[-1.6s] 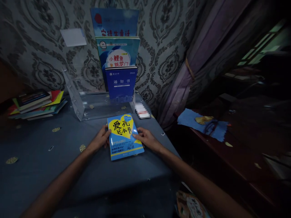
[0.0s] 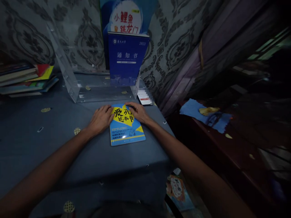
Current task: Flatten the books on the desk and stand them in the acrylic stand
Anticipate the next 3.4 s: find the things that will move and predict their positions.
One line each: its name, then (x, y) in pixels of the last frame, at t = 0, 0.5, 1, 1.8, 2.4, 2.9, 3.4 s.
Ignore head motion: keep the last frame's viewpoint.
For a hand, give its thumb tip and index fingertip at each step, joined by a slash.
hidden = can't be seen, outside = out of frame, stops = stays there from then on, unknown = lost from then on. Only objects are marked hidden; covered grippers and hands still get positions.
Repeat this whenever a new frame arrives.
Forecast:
left hand: (113, 114)/(113, 108) (113, 114)/(114, 108) (120, 128)/(126, 124) (135, 131)/(143, 130) (124, 125)/(130, 121) (111, 110)/(115, 107) (111, 111)/(115, 108)
right hand: (129, 108)/(124, 104) (129, 107)/(123, 104) (130, 107)/(123, 104) (134, 100)/(129, 96) (131, 102)/(126, 98) (118, 116)/(111, 112) (116, 147)/(104, 143)

